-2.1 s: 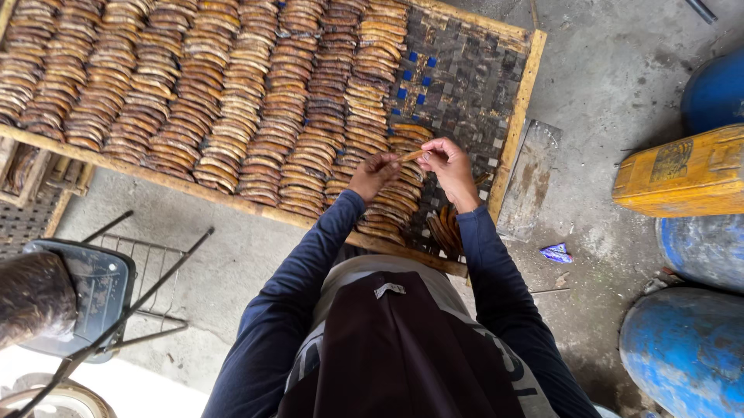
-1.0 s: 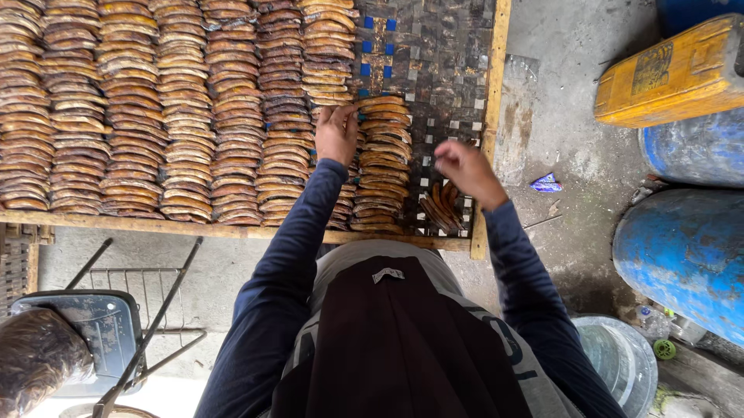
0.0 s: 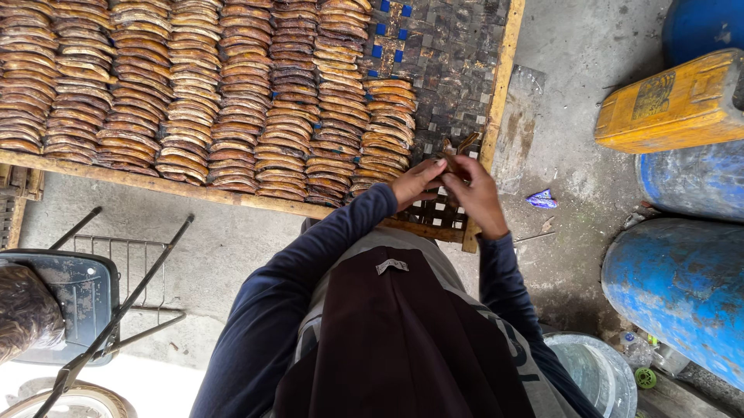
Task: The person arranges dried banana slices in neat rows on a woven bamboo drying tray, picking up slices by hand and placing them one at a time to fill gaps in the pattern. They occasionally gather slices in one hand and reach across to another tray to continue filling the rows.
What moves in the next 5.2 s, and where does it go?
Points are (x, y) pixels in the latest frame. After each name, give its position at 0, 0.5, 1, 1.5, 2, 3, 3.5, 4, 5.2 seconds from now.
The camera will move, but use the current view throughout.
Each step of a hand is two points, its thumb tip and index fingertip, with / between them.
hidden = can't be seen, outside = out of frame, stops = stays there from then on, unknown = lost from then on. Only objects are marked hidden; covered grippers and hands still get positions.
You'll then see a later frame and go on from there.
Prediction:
bunch of dried banana slices: (448, 166) (404, 165) (376, 152) (355, 142) (332, 147) (333, 143) (332, 140) (312, 138) (340, 133)
dried banana slice: hidden hidden (378, 140) (364, 137) (363, 68) (372, 77) (372, 77) hidden hidden
dried banana slice: hidden hidden hidden hidden hidden hidden (343, 130) (339, 94) (385, 68)
left hand: (440, 162)/(447, 169) (405, 149)/(414, 145) (373, 133)/(387, 134) (359, 125)/(362, 121) (326, 135)/(337, 128) (331, 133)/(340, 127) (336, 133)/(336, 128) (312, 131)/(315, 125) (342, 120)/(344, 119)
right hand: (446, 176)/(451, 159) (439, 152)/(440, 135) (398, 142)/(394, 126) (396, 125)/(394, 117) (391, 59)/(387, 52) (390, 76)/(387, 68) (353, 121)/(350, 117) (356, 85)/(356, 79) (353, 123)/(343, 109)

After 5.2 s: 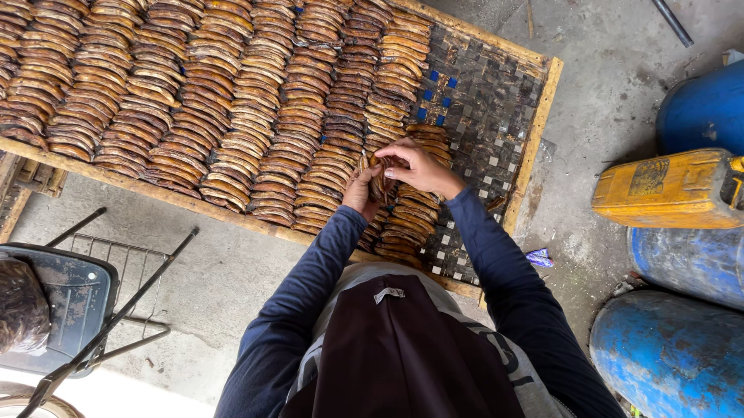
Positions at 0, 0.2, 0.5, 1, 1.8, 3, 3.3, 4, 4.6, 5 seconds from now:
bunch of dried banana slices: (375, 179) (372, 174) (367, 166) (342, 169) (362, 175) (352, 178) (358, 178) (376, 183) (359, 178) (361, 175)
dried banana slice: hidden (383, 171) (388, 161) (386, 126) (427, 123) (425, 124) (425, 124) (425, 124) hidden hidden
dried banana slice: hidden hidden hidden hidden hidden hidden hidden (382, 157) (412, 101) (428, 108)
left hand: (377, 167)/(378, 165) (372, 163)/(376, 158) (371, 159)/(370, 148) (341, 159)/(342, 153) (359, 166)/(364, 158) (348, 166)/(354, 164) (353, 167)/(359, 165) (373, 165)/(386, 164) (352, 161)/(359, 160) (351, 159)/(364, 155)
right hand: (389, 172)/(382, 158) (390, 171)/(391, 164) (398, 159)/(402, 152) (400, 120)/(399, 115) (451, 117)/(447, 114) (434, 108)/(437, 102) (438, 111)/(442, 105) (384, 164)/(378, 151) (421, 96)/(425, 89) (449, 106)/(441, 102)

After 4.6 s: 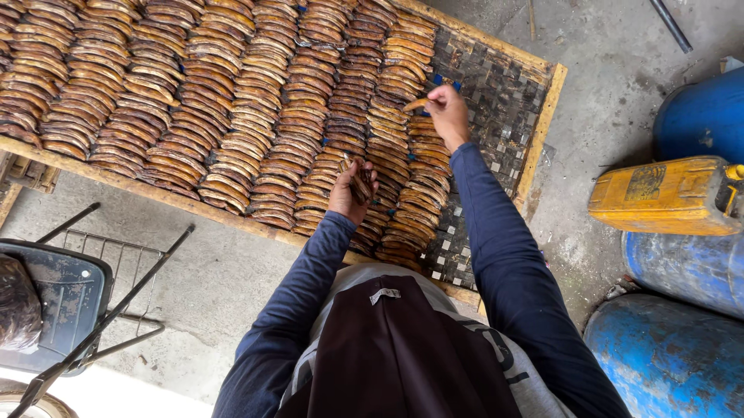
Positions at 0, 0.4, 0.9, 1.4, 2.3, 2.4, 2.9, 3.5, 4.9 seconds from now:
bunch of dried banana slices: (359, 180) (362, 178) (381, 174) (360, 170) (360, 176) (368, 175) (362, 176) (350, 176) (353, 168)
dried banana slice: (415, 104) (431, 111) (435, 112) (435, 112) (435, 112) (435, 112) (435, 112) hidden hidden
dried banana slice: hidden hidden (385, 168) (388, 139) (436, 106) (437, 106) (437, 106) (437, 106) hidden
dried banana slice: hidden hidden hidden hidden hidden hidden (375, 175) (436, 95) (443, 93)
left hand: (353, 163)/(360, 162) (352, 161)/(365, 157) (367, 155)/(385, 155) (346, 150)/(362, 143) (343, 158)/(358, 150) (349, 156)/(367, 149) (348, 156)/(367, 151) (336, 158)/(348, 152) (333, 149)/(356, 145)
right hand: (424, 99)/(428, 92) (451, 109)/(443, 105) (383, 153)/(379, 144) (397, 122)/(395, 118) (459, 103)/(453, 97) (456, 105)/(452, 93) (383, 164)/(386, 159) (452, 88)/(450, 82) (407, 119)/(408, 115)

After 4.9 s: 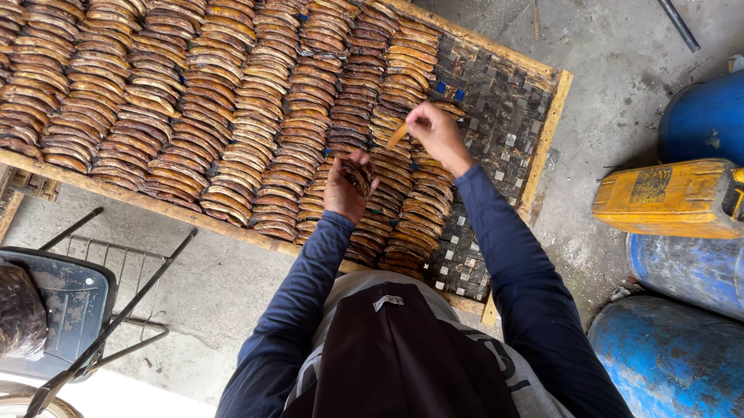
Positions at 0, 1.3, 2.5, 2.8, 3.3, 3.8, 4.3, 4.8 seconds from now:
bunch of dried banana slices: (356, 176) (383, 192) (357, 178) (359, 179) (378, 180) (379, 183) (366, 176) (370, 177)
dried banana slice: (398, 135) (450, 98) hidden hidden hidden hidden hidden hidden
left hand: (336, 158)/(358, 153) (353, 160)/(397, 170) (348, 169)/(350, 165) (347, 164)/(358, 158) (370, 164)/(383, 157) (369, 159)/(392, 167) (372, 165)/(369, 155) (377, 164)/(378, 158)
right hand: (410, 127)/(410, 123) (380, 181)/(380, 170) (455, 82)/(460, 77) (465, 85)/(465, 81) (382, 165)/(381, 155) (402, 160)/(398, 157) (412, 159)/(407, 152) (391, 172)/(391, 158)

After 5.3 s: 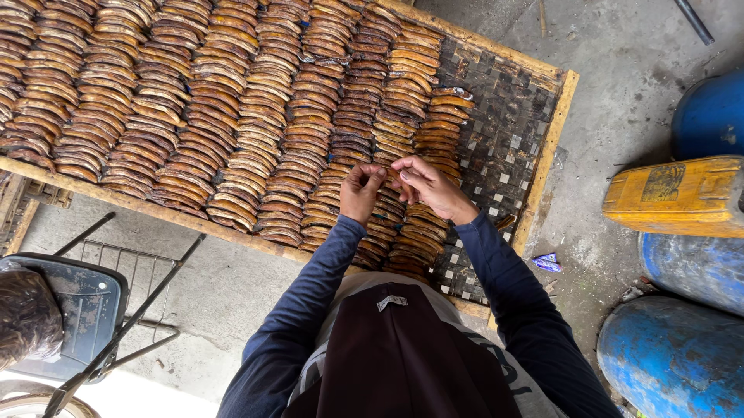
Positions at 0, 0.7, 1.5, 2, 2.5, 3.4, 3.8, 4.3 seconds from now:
bunch of dried banana slices: (367, 180) (359, 186) (363, 189) (374, 182) (384, 180) hidden hidden hidden
dried banana slice: (392, 175) (424, 88) (443, 91) (447, 87) (457, 85) stops
dried banana slice: hidden hidden hidden hidden hidden (417, 157) (398, 182) (424, 136)
left hand: (381, 172)/(381, 172) (361, 175)/(363, 172) (363, 180)/(365, 177) (354, 163)/(374, 156) (374, 172)/(382, 160) (408, 206)/(409, 187) (397, 179)/(392, 159) (369, 163)/(370, 159)
right hand: (405, 177)/(394, 168) (435, 81)/(431, 78) (451, 88)/(446, 84) (463, 91)/(454, 82) (398, 181)/(399, 171) (423, 154)/(430, 142) (395, 168)/(402, 154) (436, 137)/(434, 131)

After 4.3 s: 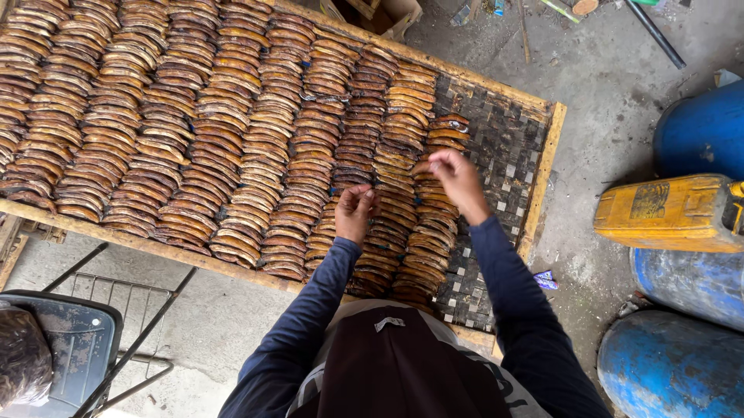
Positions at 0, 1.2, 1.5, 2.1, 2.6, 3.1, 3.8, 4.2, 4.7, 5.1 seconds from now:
small bunch of dried banana slices: (493, 260) (493, 260) (493, 260) (511, 264) (428, 246) (419, 262) (357, 229) (363, 233) hidden hidden
dried banana slice: (423, 167) (454, 111) (454, 111) (454, 111) (454, 111) (454, 111) hidden hidden hidden hidden
dried banana slice: hidden hidden hidden hidden hidden (413, 236) (444, 102) (453, 106) stops
left hand: (369, 192)/(370, 188) (308, 226)/(310, 222) (311, 231)/(312, 227) (367, 242)/(368, 239) (401, 211)/(412, 210) (398, 209)/(420, 212) (344, 221)/(355, 213) (346, 221)/(361, 215) (359, 179)/(373, 165) (362, 181)/(389, 179)
right hand: (434, 167)/(431, 161) (481, 109)/(480, 100) (520, 203)/(519, 197) (475, 253)/(482, 250) (415, 258)/(410, 241) (423, 220)/(419, 209) (449, 87)/(453, 80) (469, 99)/(465, 94) (386, 196)/(386, 177) (386, 208)/(381, 188)

